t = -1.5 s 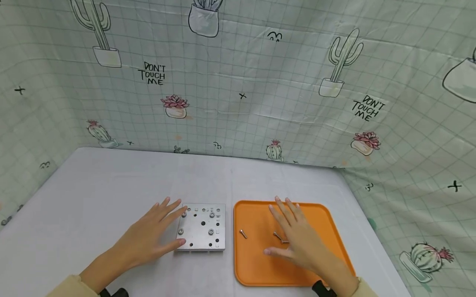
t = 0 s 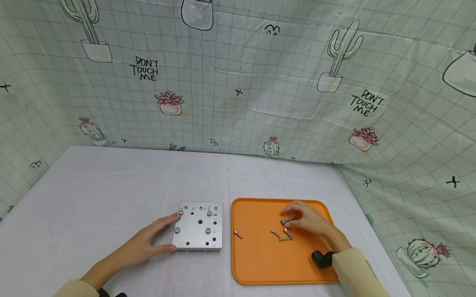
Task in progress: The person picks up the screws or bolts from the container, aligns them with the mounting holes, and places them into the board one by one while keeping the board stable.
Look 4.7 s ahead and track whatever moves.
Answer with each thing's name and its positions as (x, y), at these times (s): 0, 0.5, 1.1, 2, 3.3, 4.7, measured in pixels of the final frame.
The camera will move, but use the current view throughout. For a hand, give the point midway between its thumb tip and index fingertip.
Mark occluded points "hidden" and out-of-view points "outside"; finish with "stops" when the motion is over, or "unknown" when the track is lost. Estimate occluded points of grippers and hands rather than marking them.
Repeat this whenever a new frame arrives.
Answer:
long silver bolt: (288, 220) (288, 220) (284, 222) (281, 214) (220, 200) (215, 206)
right hand: (283, 218) (283, 221) (284, 222) (281, 209) (224, 197) (217, 204)

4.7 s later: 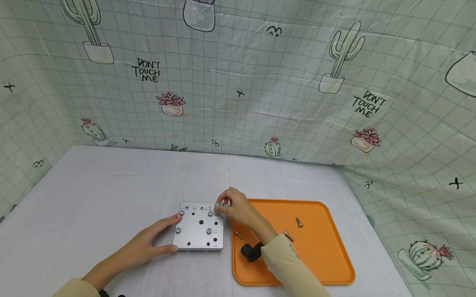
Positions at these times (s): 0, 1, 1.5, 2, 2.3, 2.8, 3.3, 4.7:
medium silver bolt: (288, 235) (288, 235) (288, 235) (288, 235) (288, 235) (287, 234) (286, 233) (280, 223)
right hand: (219, 205) (231, 199) (267, 201) (286, 212) (288, 220) (284, 230) (284, 231) (282, 219)

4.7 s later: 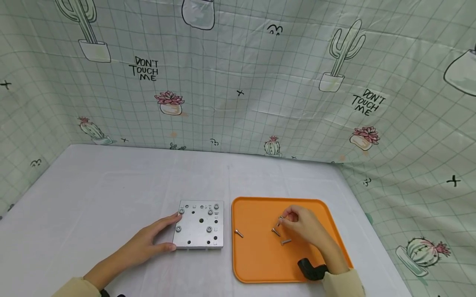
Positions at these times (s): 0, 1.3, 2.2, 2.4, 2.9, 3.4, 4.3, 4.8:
medium silver bolt: (280, 222) (223, 215) (217, 217) (217, 217) (216, 219) (217, 222) stops
right hand: (282, 218) (228, 212) (220, 216) (220, 217) (220, 218) (220, 222) (247, 209) (277, 207)

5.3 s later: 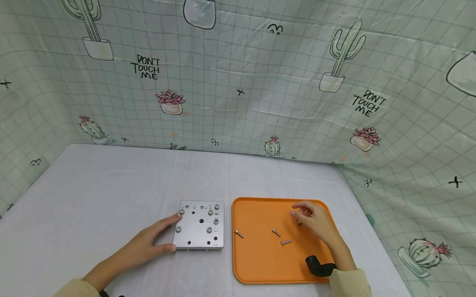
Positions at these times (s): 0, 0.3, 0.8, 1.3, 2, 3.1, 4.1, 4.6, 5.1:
short thick silver bolt: (299, 221) (299, 221) (298, 220) (299, 219) (300, 220) (290, 213) (237, 228) (222, 232) (217, 234)
right hand: (292, 209) (299, 209) (300, 217) (300, 222) (303, 223) (292, 212) (240, 228) (225, 233) (219, 234)

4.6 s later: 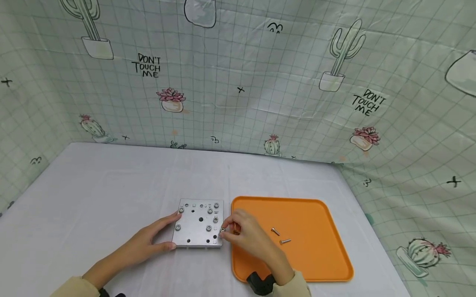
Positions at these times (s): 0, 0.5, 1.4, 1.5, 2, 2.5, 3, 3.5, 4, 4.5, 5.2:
right hand: (224, 231) (219, 233) (217, 235) (217, 236) (218, 235) (246, 219) (271, 214) (278, 222) (274, 228) stops

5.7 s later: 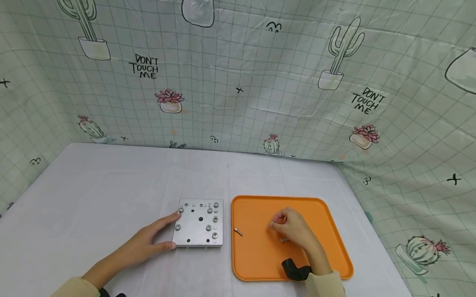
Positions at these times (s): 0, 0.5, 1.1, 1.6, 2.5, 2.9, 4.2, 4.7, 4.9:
small thin silver bolt: (270, 224) (253, 222) (224, 231) (208, 238) (207, 239) stops
right hand: (273, 222) (256, 219) (226, 228) (212, 236) (211, 240) (210, 240) (239, 226) stops

